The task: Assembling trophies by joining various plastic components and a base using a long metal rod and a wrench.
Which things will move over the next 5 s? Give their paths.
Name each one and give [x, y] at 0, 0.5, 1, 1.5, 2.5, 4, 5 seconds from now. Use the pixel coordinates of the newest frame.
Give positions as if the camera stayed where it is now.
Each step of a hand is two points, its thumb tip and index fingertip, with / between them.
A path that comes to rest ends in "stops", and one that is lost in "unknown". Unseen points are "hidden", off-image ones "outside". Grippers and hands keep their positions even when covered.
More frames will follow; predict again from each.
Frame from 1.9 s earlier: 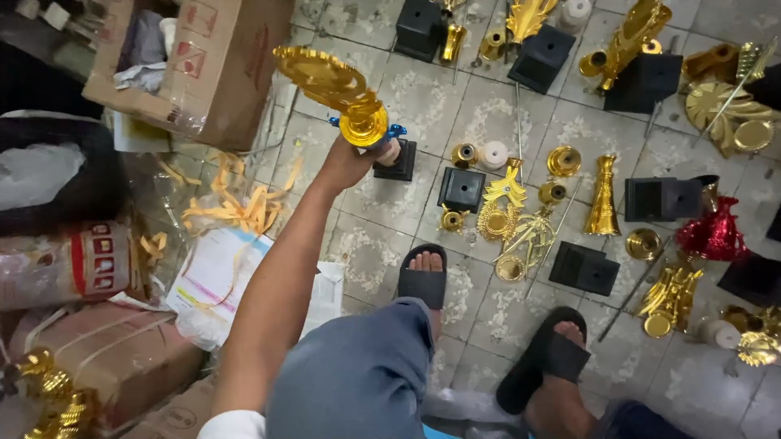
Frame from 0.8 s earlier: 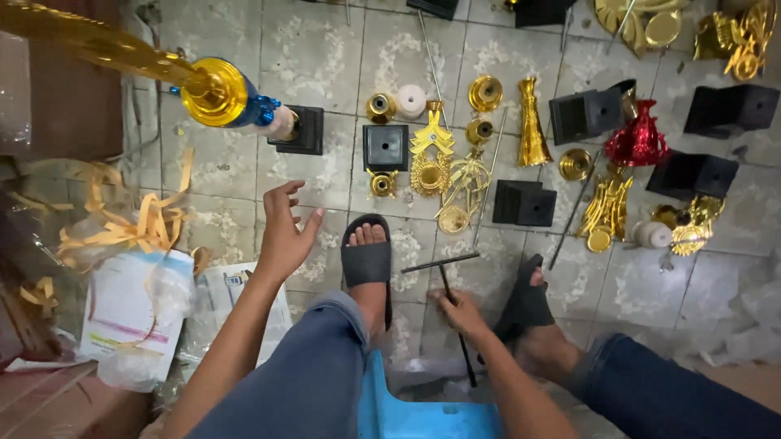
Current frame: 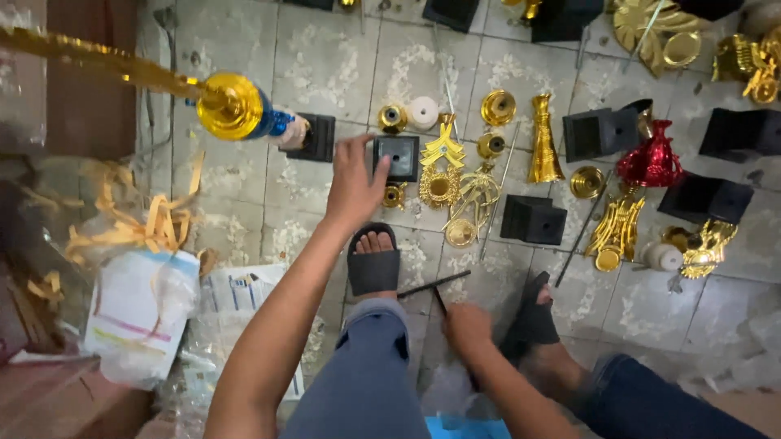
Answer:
gold laurel wreath topper: [441, 165] [441, 165] [441, 165] [441, 165] [441, 165] [359, 244] [266, 234]
left hand: [384, 158]/[373, 139] [376, 156]/[373, 145] [392, 162]/[387, 146] [426, 180]/[388, 132] [417, 177]/[377, 123] [415, 260]/[395, 195] [276, 239]/[314, 208]
right hand: [452, 321]/[457, 325] [505, 239]/[470, 225] [521, 241]/[468, 232] [449, 320]/[442, 305] [459, 144]/[460, 132] [402, 223]/[398, 226] [465, 152]/[456, 147]

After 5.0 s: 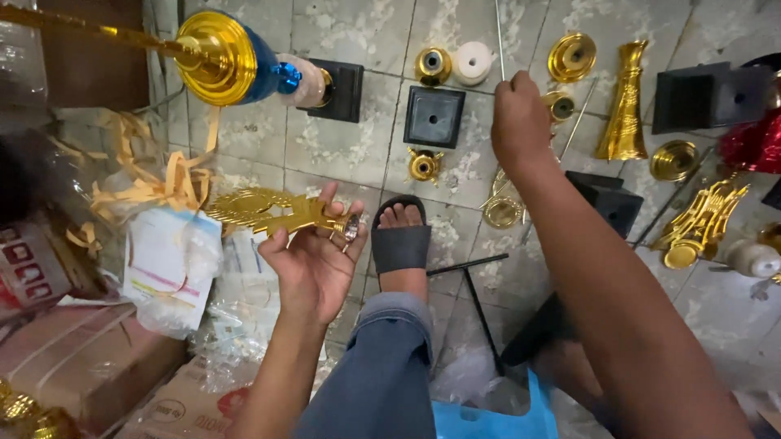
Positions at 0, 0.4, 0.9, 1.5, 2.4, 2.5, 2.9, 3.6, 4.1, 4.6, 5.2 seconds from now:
gold laurel wreath topper: [278, 212] [281, 213] [279, 212] [280, 211] [263, 215] [217, 226] hidden hidden hidden hidden hidden
long metal rod: [500, 43] [500, 43] [500, 43] [500, 43] [539, 39] [551, 31] hidden hidden hidden hidden hidden
left hand: [284, 227]/[331, 189] [272, 222]/[331, 189] [272, 222]/[330, 190] [274, 222]/[328, 191] [274, 235]/[315, 207] [234, 255]/[275, 213] unknown
right hand: [521, 117]/[509, 111] [466, 182]/[471, 172] [447, 184]/[442, 176] [485, 115]/[486, 113] [564, 65]/[539, 80] [593, 71]/[564, 91] unknown

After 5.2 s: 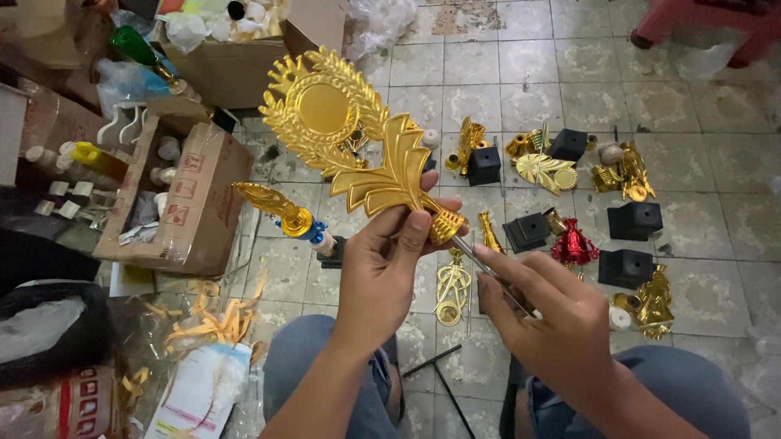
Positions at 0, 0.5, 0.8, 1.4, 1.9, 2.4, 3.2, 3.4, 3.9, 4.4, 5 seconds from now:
gold laurel wreath topper: [356, 139] [387, 135] [403, 126] [395, 133] [405, 133] [408, 133] [401, 134] [413, 135] [412, 139] [375, 134] [280, 152]
long metal rod: [500, 283] [494, 279] [501, 321] [500, 326] [506, 336] [501, 325] [489, 325] [491, 330] [491, 349] [480, 283] [444, 231]
left hand: [423, 216]/[438, 181] [439, 213]/[463, 196] [438, 214]/[463, 192] [442, 217]/[462, 194] [443, 222]/[465, 204] [445, 222]/[466, 204] [440, 220]/[462, 203] [445, 222]/[468, 210] [441, 222]/[465, 202] [417, 203]/[433, 180] [331, 183]/[339, 160]
right hand: [483, 279]/[480, 251] [470, 272]/[478, 264] [470, 275]/[473, 274] [460, 275]/[475, 261] [471, 270]/[463, 284] [457, 273]/[465, 270] [456, 282]/[469, 269] [455, 281]/[473, 271] [471, 268]/[449, 286] [455, 282]/[469, 263] [506, 275]/[502, 261]

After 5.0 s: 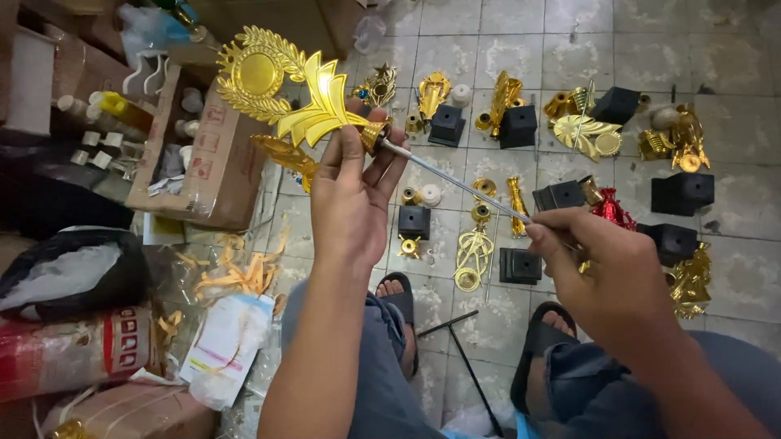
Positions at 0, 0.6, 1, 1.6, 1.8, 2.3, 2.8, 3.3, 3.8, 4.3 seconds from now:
gold laurel wreath topper: [297, 95] [407, 85] [408, 86] [414, 88] [431, 86] [452, 100] [465, 100] [469, 92] [489, 97] [489, 101]
long metal rod: [470, 190] [549, 275] [543, 274] [525, 250] [523, 247] [557, 327] [550, 326] [543, 306] [522, 311] [527, 316]
left hand: [350, 131]/[360, 107] [457, 159]/[475, 138] [455, 159]/[472, 136] [464, 163]/[480, 139] [474, 168]/[492, 144] [482, 169]/[502, 151] [483, 170]/[506, 149] [498, 183]/[517, 155] [496, 189]/[522, 163] [502, 194]/[527, 167]
right hand: [535, 240]/[532, 225] [505, 236]/[502, 240] [503, 232]/[499, 235] [497, 233]/[513, 219] [498, 230]/[512, 218] [509, 221]/[497, 240] [521, 220]/[494, 238] [499, 243]/[505, 239] [514, 239]/[480, 253] [494, 256]/[516, 249]

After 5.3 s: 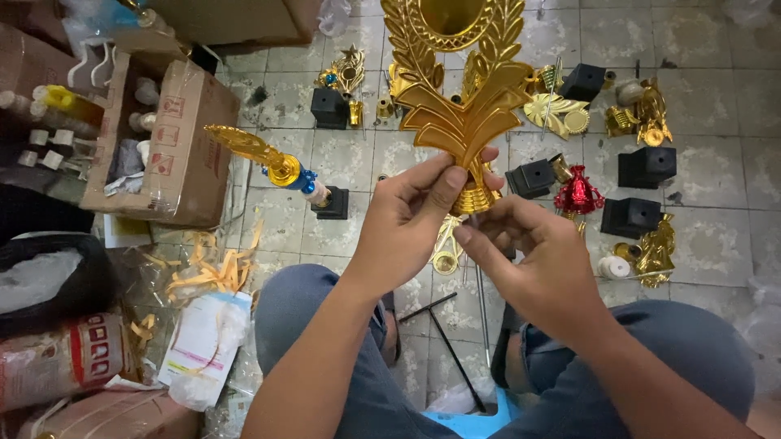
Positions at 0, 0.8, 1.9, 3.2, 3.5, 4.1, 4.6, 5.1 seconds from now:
gold laurel wreath topper: [459, 79] [475, 82] [470, 81] [469, 101] [463, 190] [221, 197] [159, 193] [94, 190]
long metal rod: [481, 295] [468, 302] [469, 297] [470, 283] [444, 268] [316, 220] [181, 222] [177, 212]
left hand: [461, 174]/[490, 151] [461, 169]/[497, 149] [460, 168]/[493, 146] [464, 175]/[486, 182] [449, 216]/[470, 199] [199, 202]/[184, 183] [103, 260]/[105, 256] [57, 232]/[97, 231]
right hand: [460, 236]/[468, 233] [457, 237]/[469, 241] [463, 232]/[461, 240] [474, 230]/[461, 207] [447, 251]/[451, 216] [430, 247]/[420, 211] [399, 254]/[390, 222] [386, 248]/[390, 229]

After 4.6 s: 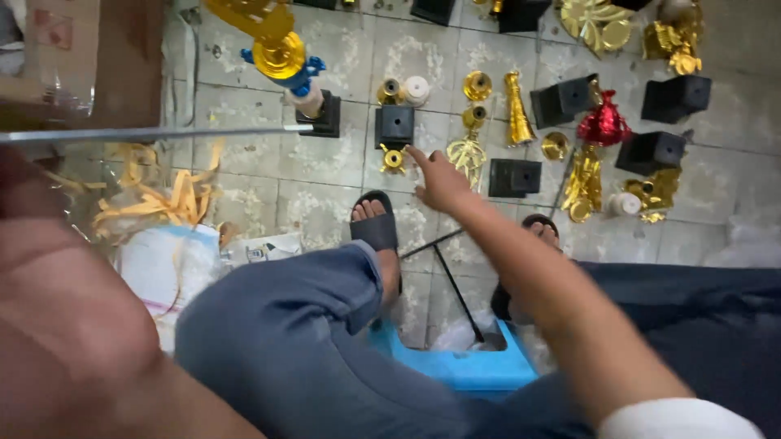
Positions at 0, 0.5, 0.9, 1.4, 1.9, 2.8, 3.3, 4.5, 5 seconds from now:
gold laurel wreath topper: [159, 49] outside outside [28, 34] [28, 1] outside outside [665, 28] [675, 28]
long metal rod: [153, 133] [150, 113] [166, 71] [495, 151] [561, 127] [526, 140] [625, 212] [722, 340] [697, 341]
gold ribbed connector with handles: [393, 159] [392, 163] [446, 127] outside outside [776, 215] [629, 237] [624, 236] [639, 246]
right hand: [417, 188]/[406, 147] [389, 179]/[396, 155] [448, 112]/[428, 108] outside outside [753, 243]/outside [644, 266]/[654, 227] [643, 262]/[657, 228] [636, 230]/[634, 204]

